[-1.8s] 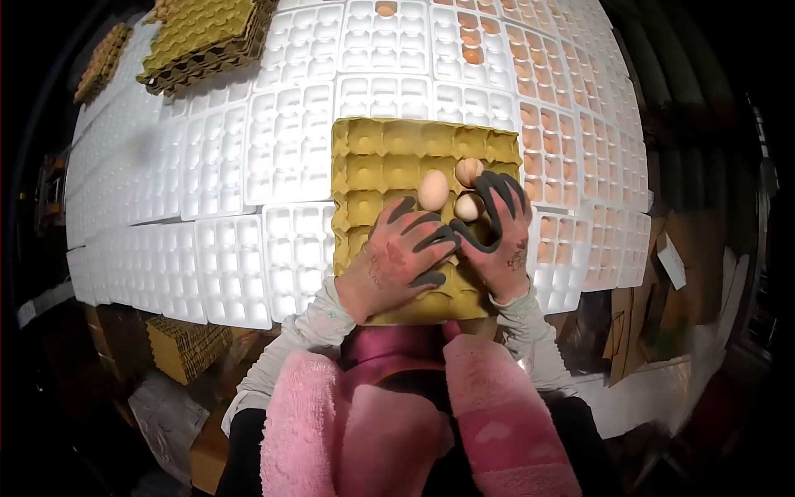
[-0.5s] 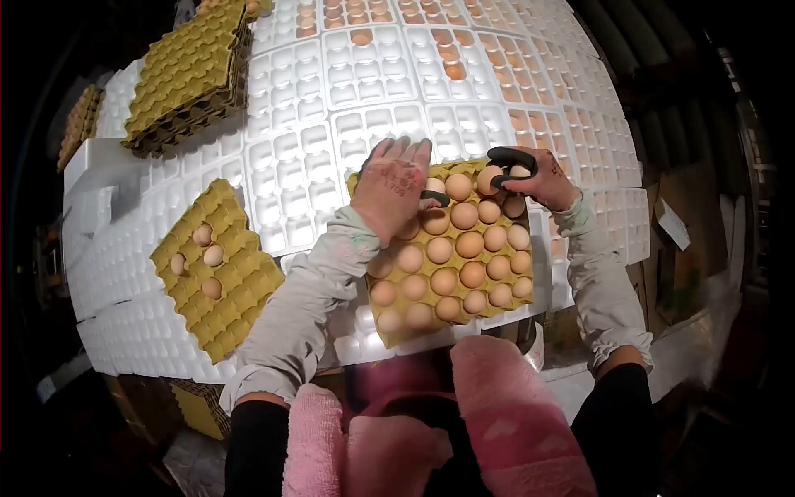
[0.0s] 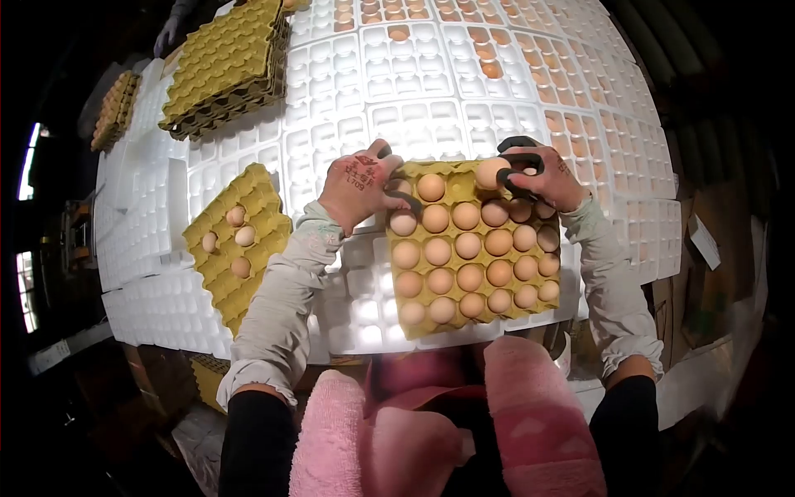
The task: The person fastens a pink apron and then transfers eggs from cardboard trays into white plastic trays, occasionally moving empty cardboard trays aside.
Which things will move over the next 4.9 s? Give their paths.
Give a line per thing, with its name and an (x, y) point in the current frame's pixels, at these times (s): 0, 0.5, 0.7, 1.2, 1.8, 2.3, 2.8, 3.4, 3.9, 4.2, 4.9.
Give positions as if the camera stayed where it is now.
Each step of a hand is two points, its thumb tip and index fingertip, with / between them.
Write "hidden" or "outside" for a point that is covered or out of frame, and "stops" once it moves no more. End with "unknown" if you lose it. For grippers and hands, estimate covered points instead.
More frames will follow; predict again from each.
handful of brown eggs: (497, 174) (594, 297) (613, 292) (618, 257) (618, 257) hidden hidden hidden hidden hidden hidden
handful of brown eggs: (395, 186) (412, 178) (446, 183) (592, 276) (599, 272) (599, 272) (599, 272) (599, 272) hidden hidden hidden
handful of brown eggs: hidden hidden hidden hidden hidden (549, 209) (591, 242) (612, 297) (528, 281) (577, 175) (524, 80)
handful of brown eggs: hidden hidden hidden hidden hidden (512, 206) (512, 233) (489, 248) (442, 284) (471, 207) (485, 61)
left hand: (403, 194)/(392, 167) (419, 200)/(426, 168) (469, 204)/(474, 170) (607, 299)/(617, 284) (621, 301)/(631, 292) (531, 218)/(531, 172) (528, 254)/(524, 227) (538, 279)/(539, 244) (474, 305)/(484, 285) (503, 225)/(489, 187) (505, 48)/(507, 38)
right hand: (507, 179)/(504, 160) (618, 296)/(594, 281) (617, 301)/(626, 286) (651, 285)/(663, 276) (615, 318)/(618, 309) (572, 227)/(567, 192) (622, 244)/(597, 219) (631, 301)/(626, 293) (550, 298)/(550, 273) (603, 165)/(580, 160) (529, 56)/(535, 41)

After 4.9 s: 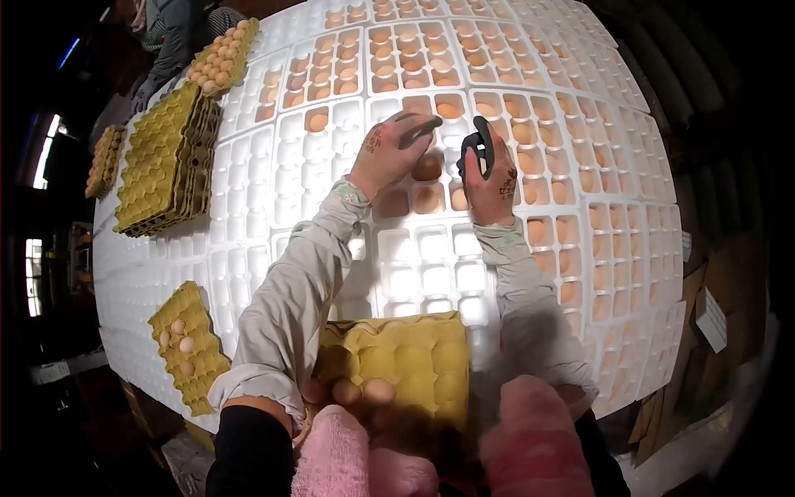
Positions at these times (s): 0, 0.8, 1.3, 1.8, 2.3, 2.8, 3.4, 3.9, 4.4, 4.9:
handful of brown eggs: (470, 180) (443, 179) (443, 179) (443, 179) (443, 179) hidden hidden hidden hidden hidden
handful of brown eggs: (416, 155) (393, 185) (393, 185) (393, 185) (393, 185) hidden hidden hidden hidden hidden
handful of brown eggs: hidden (335, 400) (378, 394) (347, 419) (440, 276) (443, 263) stops
handful of brown eggs: hidden (314, 389) (285, 385) (317, 389) (394, 276) (400, 262) stops
handful of brown eggs: hidden hidden hidden hidden hidden hidden (355, 436) (330, 429) (318, 196) (344, 185)
handful of brown eggs: hidden hidden hidden hidden hidden hidden (265, 427) (307, 446) (257, 218) (299, 194)
left hand: (429, 142)/(437, 123) (308, 400)/(304, 367) (280, 399)/(265, 375) (308, 415)/(316, 401) (379, 301)/(404, 274) (338, 315)/(348, 277) (256, 441)/(267, 425) (294, 458)/(297, 455) (246, 255)/(254, 220) (330, 163)/(331, 134)
right hand: (467, 151)/(481, 122) (346, 414)/(324, 386) (378, 411)/(373, 385) (364, 438)/(362, 427) (437, 297)/(466, 260) (450, 336)/(455, 290) (346, 461)/(340, 444) (334, 459)/(327, 448) (297, 212)/(331, 197) (338, 146)/(348, 118)

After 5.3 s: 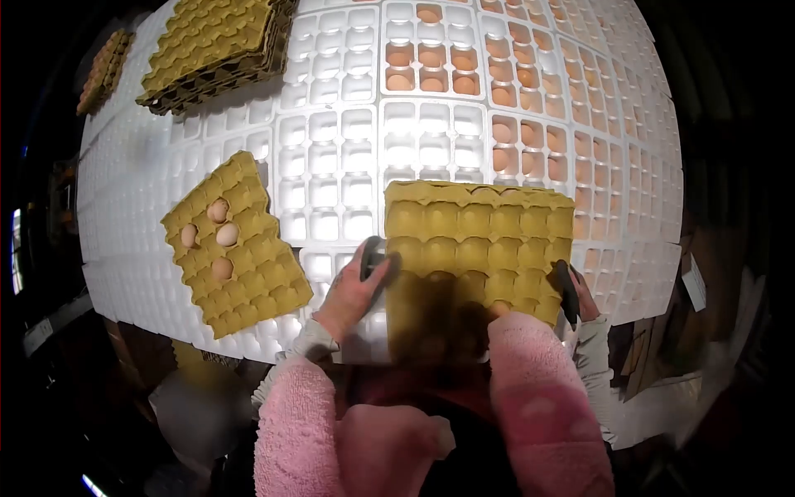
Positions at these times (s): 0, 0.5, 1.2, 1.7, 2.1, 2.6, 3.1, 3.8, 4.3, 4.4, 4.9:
yellow cardboard egg tray: (476, 267) (440, 258) (382, 172) (382, 172) (382, 172) (382, 172) (382, 172) outside (217, 16) stops
handful of brown eggs: hidden (496, 323) (446, 256) (490, 247) (542, 197) (536, 213) hidden hidden hidden hidden hidden
handful of brown eggs: hidden (408, 353) (319, 263) (349, 255) (390, 242) (513, 208) hidden hidden hidden hidden hidden
handful of brown eggs: hidden hidden hidden hidden hidden hidden hidden hidden (382, 103) (381, 102) (339, 105)
handful of brown eggs: hidden hidden hidden hidden hidden hidden hidden hidden (309, 110) (318, 110) (313, 134)
left hand: (387, 267)/(380, 241) (356, 275)/(346, 248) (318, 279)/(308, 240) (354, 276)/(350, 232) (393, 283)/(401, 242) (505, 217)/(512, 210) (575, 198)/(601, 176) (136, 63)/(152, 69) (314, 109)/(311, 73) (319, 120)/(328, 85) (315, 151)/(311, 120)
right hand: (562, 269)/(551, 258) (554, 267)/(550, 240) (442, 289)/(452, 239) (500, 252)/(492, 225) (538, 208)/(561, 191) (586, 262)/(603, 247) (578, 247)/(585, 225) outside (378, 117)/(374, 85) (383, 118)/(374, 85) (345, 108)/(342, 88)

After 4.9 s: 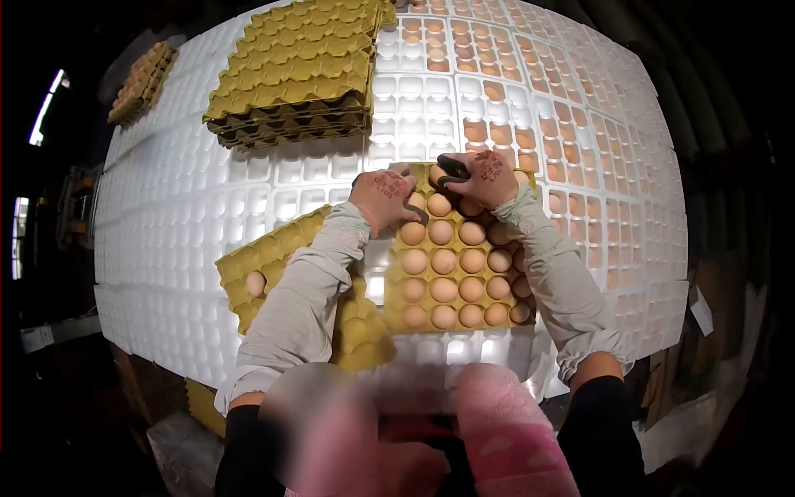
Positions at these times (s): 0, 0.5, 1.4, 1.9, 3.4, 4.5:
handful of brown eggs: (445, 176) (473, 197) (603, 309) (579, 309) stops
handful of brown eggs: (410, 199) (437, 202) (596, 312) hidden hidden hidden
handful of brown eggs: hidden hidden hidden hidden (537, 219) (591, 364)
handful of brown eggs: hidden hidden hidden hidden (505, 211) (568, 359)
left hand: (413, 216)/(406, 186) (430, 216)/(439, 187) (592, 329)/(606, 314) (603, 341)/(617, 330) (509, 221)/(513, 200) (555, 382)/(571, 365)
right hand: (449, 181)/(443, 160) (474, 221)/(483, 199) (621, 322)/(629, 307) (647, 297)/(652, 281) (539, 237)/(537, 212) (591, 369)/(604, 349)

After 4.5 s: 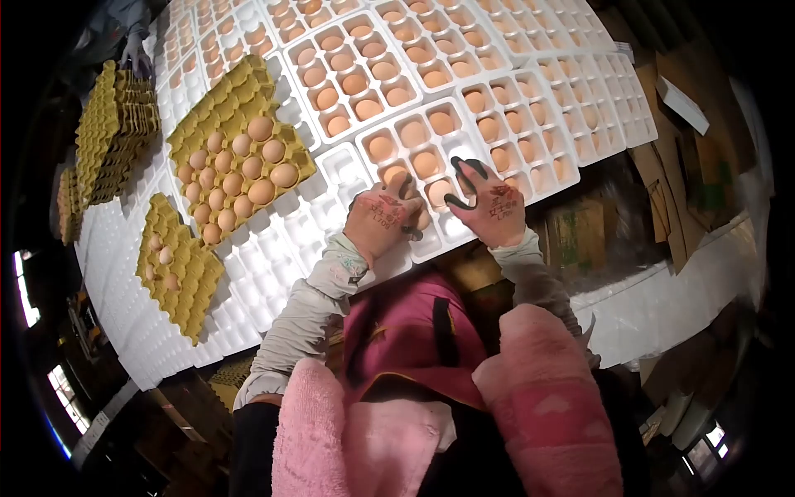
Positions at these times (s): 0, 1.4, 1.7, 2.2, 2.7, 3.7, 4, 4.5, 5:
handful of brown eggs: hidden (308, 149) (322, 138) (383, 203) (423, 252) (376, 238) (376, 238) hidden hidden
handful of brown eggs: hidden (194, 152) (240, 142) (257, 157) (336, 288) (354, 250) (354, 250) hidden hidden
handful of brown eggs: hidden hidden hidden hidden hidden (237, 207) (209, 184) (165, 154) (153, 106)
handful of brown eggs: hidden hidden hidden hidden hidden hidden (212, 210) (177, 176) (138, 158)
left hand: (408, 235)/(419, 204) (163, 147)/(170, 135) (217, 147)/(210, 137) (247, 174)/(246, 156) (335, 320)/(332, 293) (282, 241)/(262, 214) (223, 224)/(212, 199) (179, 181)/(176, 163) (146, 174)/(142, 152)
right hand: (453, 197)/(460, 161) (276, 161)/(260, 141) (254, 152)/(245, 135) (382, 186)/(344, 183) (401, 278)/(396, 257) (289, 204)/(272, 173) (222, 185)/(220, 161) (171, 154)/(173, 141) (157, 80)/(158, 97)

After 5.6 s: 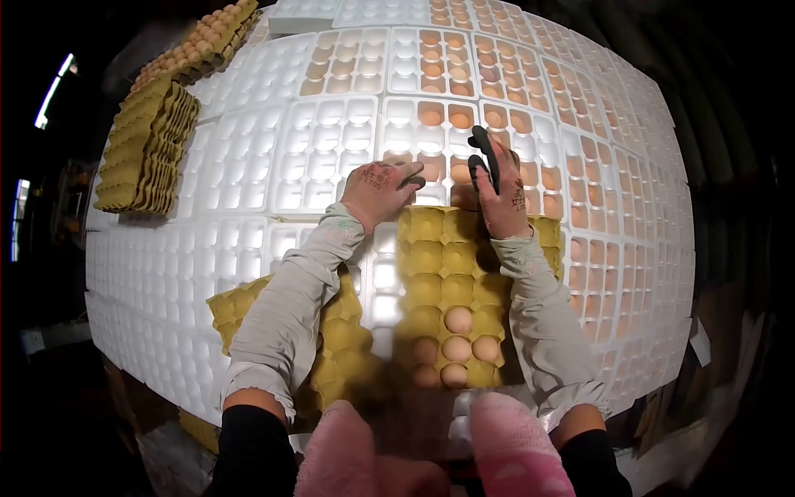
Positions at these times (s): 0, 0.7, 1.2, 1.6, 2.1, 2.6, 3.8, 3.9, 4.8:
yellow cardboard egg tray: (472, 298) (472, 298) (472, 298) (472, 298) (472, 298) (472, 298) (472, 298) (472, 298) (431, 296)
handful of brown eggs: (470, 180) (500, 240) hidden hidden hidden hidden hidden hidden hidden
handful of brown eggs: (404, 178) (441, 242) hidden hidden hidden hidden hidden hidden hidden
handful of brown eggs: (458, 321) (531, 336) (511, 376) (545, 402) (539, 420) (532, 407) (532, 407) hidden hidden
handful of brown eggs: (429, 358) (431, 366) (432, 366) (426, 351) (439, 395) (512, 415) (521, 424) (521, 424) hidden
pale brown egg: hidden hidden hidden hidden hidden hidden (586, 415) (576, 408) (272, 452)
left hand: (415, 183)/(423, 158) (420, 367)/(436, 331) (426, 367)/(431, 335) (423, 359)/(422, 325) (428, 408)/(441, 382) (503, 423)/(516, 403) (593, 403)/(605, 381) (580, 409)/(593, 382) (331, 467)/(258, 447)
right hand: (474, 174)/(480, 139) (529, 348)/(523, 314) (503, 392)/(493, 363) (556, 392)/(529, 389) (542, 431)/(550, 410) (564, 385)/(581, 370) (572, 430)/(592, 405) (562, 422)/(587, 395) (531, 426)/(527, 394)

